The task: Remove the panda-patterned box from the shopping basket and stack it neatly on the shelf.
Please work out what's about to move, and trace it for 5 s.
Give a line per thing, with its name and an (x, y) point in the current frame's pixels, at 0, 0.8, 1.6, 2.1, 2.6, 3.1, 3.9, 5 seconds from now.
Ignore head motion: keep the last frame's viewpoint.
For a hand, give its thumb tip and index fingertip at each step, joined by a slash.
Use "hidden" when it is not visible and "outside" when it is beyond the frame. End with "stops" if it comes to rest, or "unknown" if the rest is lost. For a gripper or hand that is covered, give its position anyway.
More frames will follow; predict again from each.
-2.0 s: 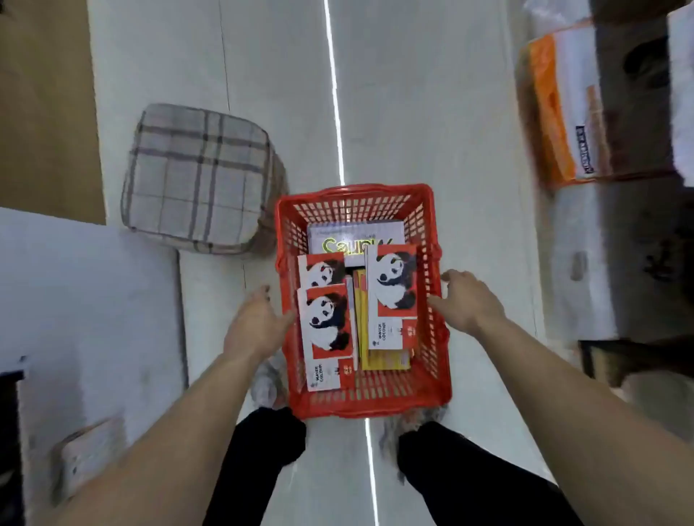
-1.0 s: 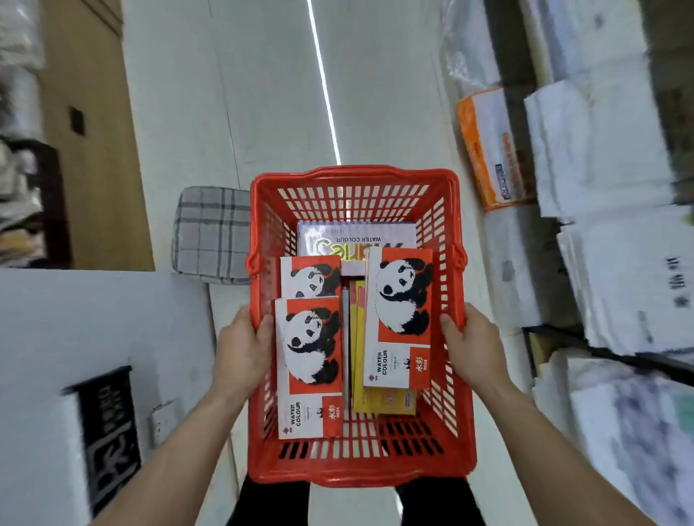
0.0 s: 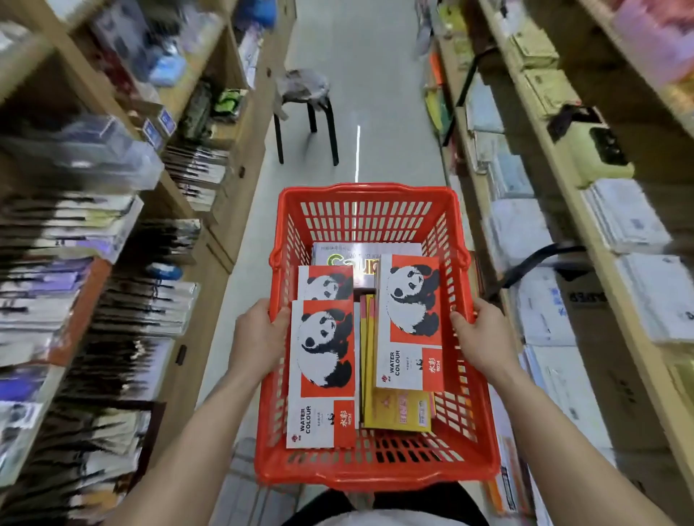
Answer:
red plastic shopping basket: (374, 336) (293, 80) (298, 23) (303, 42) (301, 31) stops
panda-patterned watercolour boxes: (322, 361) (322, 361) (322, 361) (322, 361) (284, 43) (284, 46) (304, 7) (327, 20)
panda-patterned watercolour boxes: (410, 322) (410, 322) (410, 322) (410, 322) (410, 322) (410, 322) (410, 322) (318, 46)
left hand: (288, 301)/(288, 309) (239, 64)/(242, 67) (265, 15)/(265, 19) (274, 35)/(273, 40) (273, 36)/(273, 29) (273, 37)/(274, 36) (272, 27)/(269, 26) (314, 43)/(309, 46)
right hand: (455, 313)/(450, 311) (338, 65)/(336, 66) (327, 17)/(326, 17) (327, 34)/(328, 39) (281, 38)/(295, 38) (280, 41)/(290, 45) (305, 4)/(312, 2) (330, 14)/(334, 19)

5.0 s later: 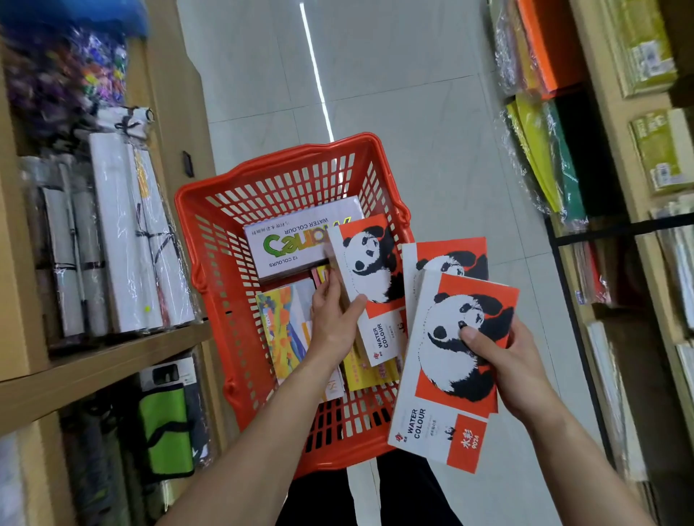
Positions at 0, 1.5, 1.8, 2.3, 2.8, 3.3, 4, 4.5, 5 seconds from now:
panda-patterned watercolour boxes: (455, 358) (442, 368) (383, 377) hidden hidden outside hidden hidden outside
panda-patterned watercolour boxes: (372, 287) (300, 322) (204, 384) hidden hidden hidden hidden hidden hidden
left hand: (360, 292)/(334, 267) (283, 369)/(236, 321) outside unknown
right hand: (464, 330)/(464, 305) (454, 360)/(464, 330) (418, 494)/(399, 375) unknown

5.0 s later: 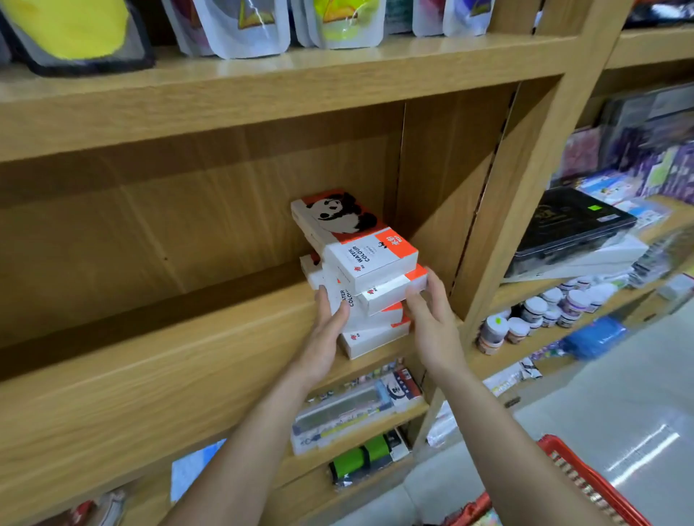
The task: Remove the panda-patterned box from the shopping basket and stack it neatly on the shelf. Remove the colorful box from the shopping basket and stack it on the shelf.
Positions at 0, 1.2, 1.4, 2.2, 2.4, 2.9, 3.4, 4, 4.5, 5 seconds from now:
panda-patterned watercolour boxes: (369, 325) (391, 286) (390, 285) (398, 277) stops
panda-patterned watercolour boxes: (356, 241) (395, 228) stops
left hand: (348, 299)/(328, 280) (390, 257)/(382, 235) (386, 273)/(375, 237) outside/(481, 493) (487, 519)/(477, 476) (486, 506)/(498, 495) (486, 507)/(501, 498) (485, 507)/(497, 497) (484, 508)/(495, 499) (484, 505)/(489, 501)
right hand: (406, 284)/(409, 263) (392, 303)/(438, 261) (380, 308)/(437, 264) outside outside outside outside (500, 521)/(516, 523) (485, 507)/(495, 514) outside

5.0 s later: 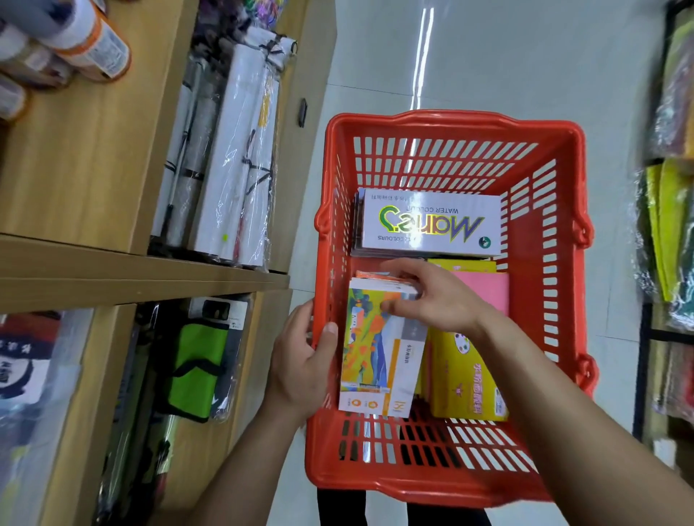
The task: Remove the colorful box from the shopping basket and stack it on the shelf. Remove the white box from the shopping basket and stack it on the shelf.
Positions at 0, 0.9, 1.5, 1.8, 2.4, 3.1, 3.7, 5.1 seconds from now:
colorful landscape-print paint boxes: (382, 347) (393, 339) (485, 361) (543, 363) hidden hidden hidden hidden
left hand: (330, 319)/(333, 300) (334, 324)/(330, 309) (443, 374)/(387, 303) (633, 464)/(480, 307) unknown
right hand: (384, 310)/(382, 274) (396, 315)/(420, 273) (520, 326)/(519, 271) outside/(602, 196) unknown

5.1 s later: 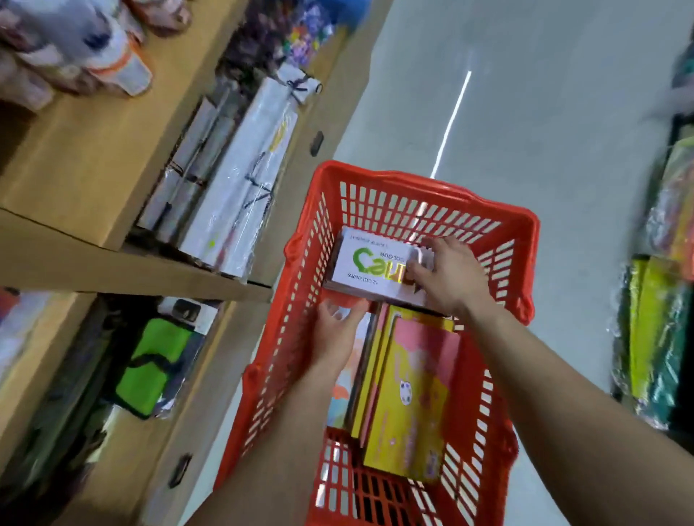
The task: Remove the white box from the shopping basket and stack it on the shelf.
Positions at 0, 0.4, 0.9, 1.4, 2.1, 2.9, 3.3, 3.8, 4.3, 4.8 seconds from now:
white Marie's watercolour box stack: (390, 271) (386, 270) (388, 282) (391, 288) (389, 292) (388, 285) (389, 289) (391, 289) (408, 277) (425, 269)
left hand: (365, 305)/(341, 299) (383, 285)/(347, 275) (372, 298)/(345, 279) (366, 299)/(341, 281) (368, 301)/(346, 283) (386, 292)/(361, 270) (387, 300)/(348, 277) (384, 304)/(362, 270) (396, 293)/(375, 258) (404, 237)/(399, 199)
right hand: (410, 263)/(424, 251) (394, 253)/(413, 254) (384, 260)/(403, 255) (372, 268)/(398, 259) (365, 278)/(392, 257) (378, 284)/(384, 265) (381, 290)/(387, 259) (379, 286)/(385, 234) (400, 272)/(418, 219) (450, 266)/(442, 229)

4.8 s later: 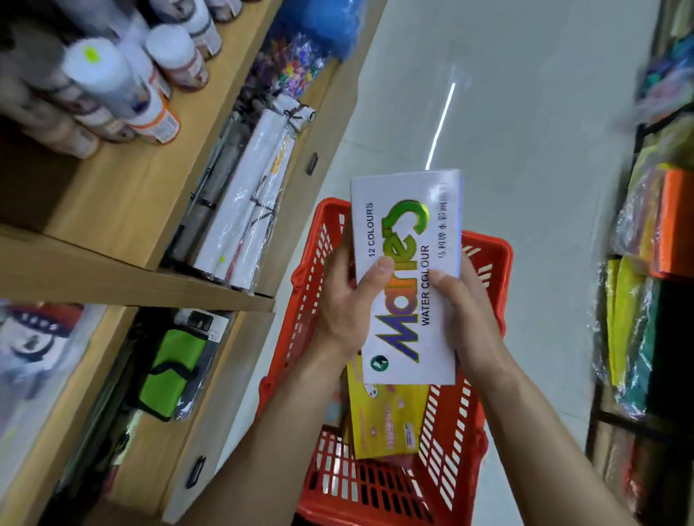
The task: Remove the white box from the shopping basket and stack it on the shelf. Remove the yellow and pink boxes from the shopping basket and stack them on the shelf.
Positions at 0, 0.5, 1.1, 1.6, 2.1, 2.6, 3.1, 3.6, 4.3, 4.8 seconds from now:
white Marie's watercolour box stack: (407, 277) (285, 407) hidden hidden hidden hidden hidden hidden hidden hidden
yellow and pink paint boxes: (387, 407) (387, 407) (387, 407) (387, 407) (387, 407) (387, 407) (387, 407) (387, 407) (386, 387) (401, 392)
left hand: (388, 254)/(383, 225) (203, 512)/(212, 400) unknown
right hand: (424, 274)/(419, 245) outside/(322, 313) unknown

